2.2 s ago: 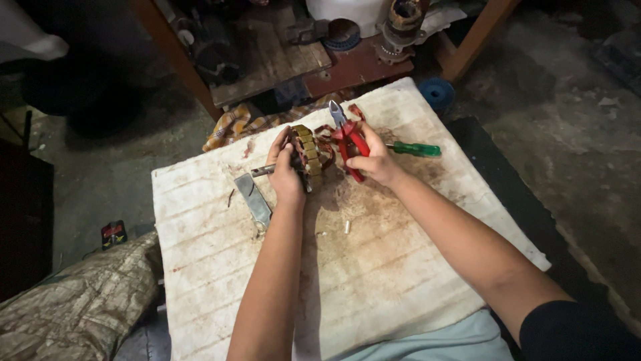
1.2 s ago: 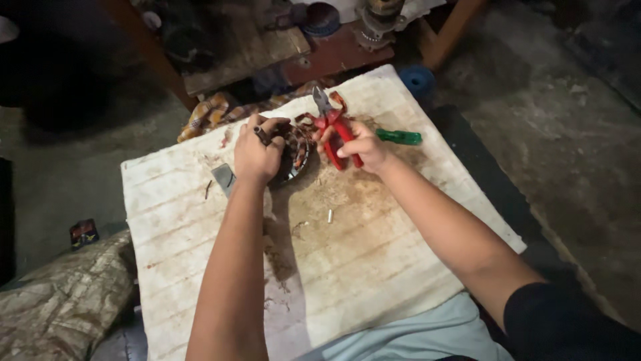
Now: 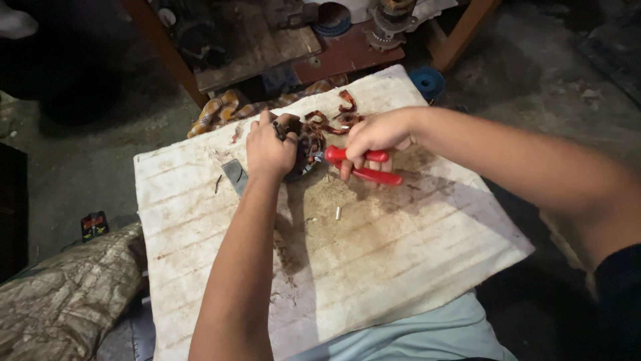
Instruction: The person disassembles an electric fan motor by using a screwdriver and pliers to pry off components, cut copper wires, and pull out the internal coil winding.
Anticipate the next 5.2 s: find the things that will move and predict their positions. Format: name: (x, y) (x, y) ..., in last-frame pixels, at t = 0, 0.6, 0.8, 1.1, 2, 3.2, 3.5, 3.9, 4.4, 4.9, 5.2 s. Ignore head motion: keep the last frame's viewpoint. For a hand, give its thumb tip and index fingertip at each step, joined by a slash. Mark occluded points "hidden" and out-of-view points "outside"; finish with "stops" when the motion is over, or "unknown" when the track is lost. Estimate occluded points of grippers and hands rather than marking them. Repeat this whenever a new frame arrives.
red-handled cutting pliers: (357, 163) (362, 160) (361, 163) (361, 155) (360, 157) (361, 152) (359, 150) (361, 154) (361, 153) (359, 144) (359, 144)
right hand: (356, 166)/(346, 180) (350, 174)/(359, 185) (355, 170)/(365, 181) (357, 162)/(367, 169) (362, 175)/(365, 167) (363, 169)/(370, 165) (357, 167)/(367, 154) (349, 177)/(377, 169) (367, 181)/(373, 157) (373, 155)/(367, 148) (377, 155)/(354, 163)

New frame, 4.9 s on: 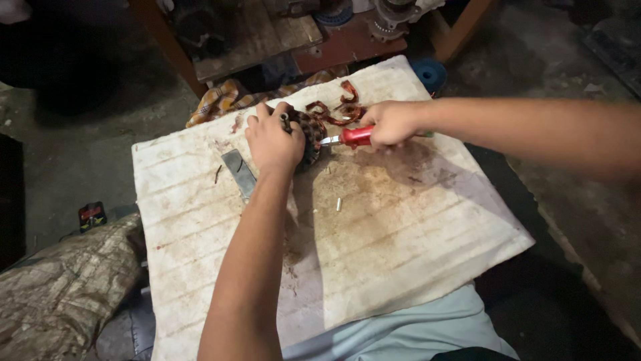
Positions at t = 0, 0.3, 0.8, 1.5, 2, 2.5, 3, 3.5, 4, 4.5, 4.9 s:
fan motor stator with copper windings and shaft: (302, 138) (304, 138) (302, 138) (301, 137) (302, 137) (301, 141) (297, 136) (297, 136) (291, 131) (281, 127) (281, 129)
red-handled cutting pliers: (362, 135) (363, 135) (356, 131) (359, 140) (362, 142) (383, 130) (386, 127) (331, 90) (324, 102) (328, 102) (331, 110)
left hand: (293, 125)/(288, 110) (295, 125)/(287, 109) (293, 126)/(284, 110) (295, 126)/(286, 109) (291, 124)/(284, 110) (305, 128)/(283, 110) (298, 137)/(266, 113) (294, 133)/(263, 114) (288, 130)/(261, 106) (282, 121)/(255, 100) (280, 122)/(257, 102)
right hand: (376, 147)/(370, 140) (380, 146)/(357, 154) (366, 138)/(362, 122) (367, 166)/(377, 148) (370, 161)/(367, 141) (370, 143)/(376, 126) (374, 137)/(381, 121) (319, 102)/(323, 90) (311, 108)/(316, 94) (325, 111)/(332, 101) (352, 122)/(328, 118)

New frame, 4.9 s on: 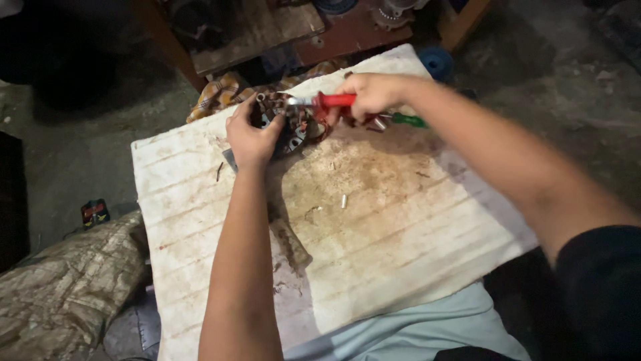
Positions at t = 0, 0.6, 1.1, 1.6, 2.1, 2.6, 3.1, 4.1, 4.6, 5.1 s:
red-handled cutting pliers: (334, 104) (348, 109) (345, 107) (343, 110) (345, 121) (347, 114) (332, 111) (355, 122) (345, 118) (344, 127)
right hand: (356, 116)/(330, 113) (376, 117)/(353, 126) (364, 118)/(347, 126) (357, 116)/(350, 111) (355, 150)/(367, 128) (370, 129)/(354, 133) (354, 121)/(342, 131) (375, 124)/(361, 129) (364, 124)/(352, 131) (333, 112)/(332, 106)

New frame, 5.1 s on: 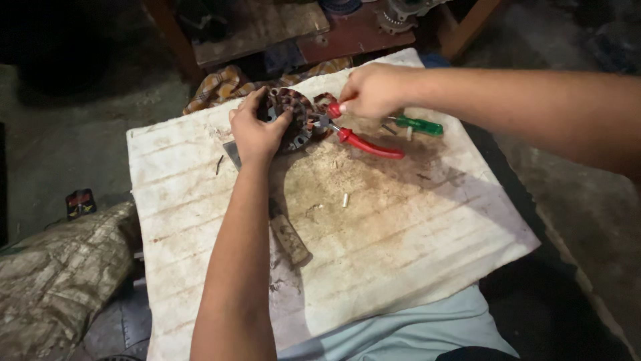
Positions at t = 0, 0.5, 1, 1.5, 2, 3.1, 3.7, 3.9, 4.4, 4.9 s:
red-handled cutting pliers: (351, 127) (348, 130) (356, 126) (355, 127) (346, 119) (355, 130) (353, 120) (356, 124) (354, 134) (372, 149)
right hand: (341, 112)/(340, 106) (343, 128)/(343, 124) (350, 129)/(344, 121) (346, 107)/(345, 106) (333, 101)/(334, 99) (351, 139)/(350, 124) (375, 135)/(349, 118) (347, 138)/(363, 140) (354, 163)/(369, 150) (374, 164)/(378, 135)

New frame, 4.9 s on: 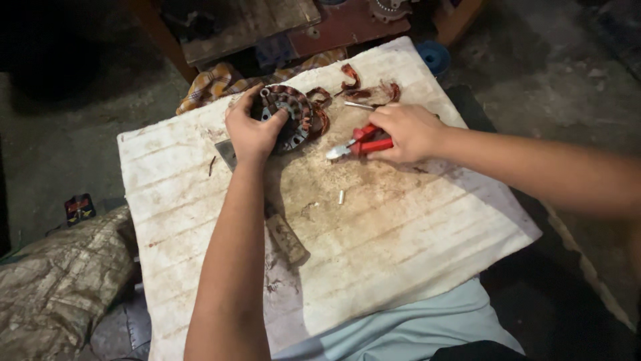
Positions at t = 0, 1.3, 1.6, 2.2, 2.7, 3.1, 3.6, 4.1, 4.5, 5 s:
fan motor stator with copper windings and shaft: (284, 117) (273, 96) (280, 98) (283, 100) (285, 101) stops
left hand: (283, 112)/(262, 87) (254, 85)/(235, 62) (271, 88)/(242, 61) (263, 86)/(257, 67) (269, 86)/(265, 65) (274, 88)/(269, 64) (269, 88)/(266, 66) stops
right hand: (369, 157)/(372, 127) (302, 102)/(297, 97) (310, 102)/(302, 96) (307, 99)/(307, 95) (307, 106)/(305, 106) (318, 103)/(323, 96) (308, 105)/(308, 99) (307, 104)/(301, 100) (314, 99)/(312, 107) (310, 93)/(311, 101)

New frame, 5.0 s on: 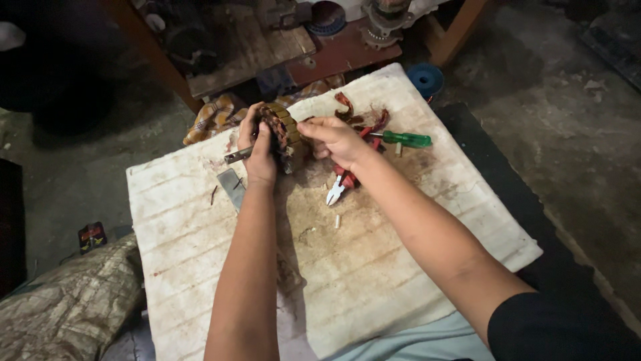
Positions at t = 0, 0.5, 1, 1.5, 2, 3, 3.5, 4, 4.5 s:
right hand: (303, 125)/(304, 133) (314, 117)/(314, 120) (311, 115)/(315, 112) (310, 114)/(319, 118) (300, 138)/(298, 124) (283, 117)/(300, 132) (285, 128)/(298, 134) (315, 106)/(299, 121) (295, 106)/(297, 119)

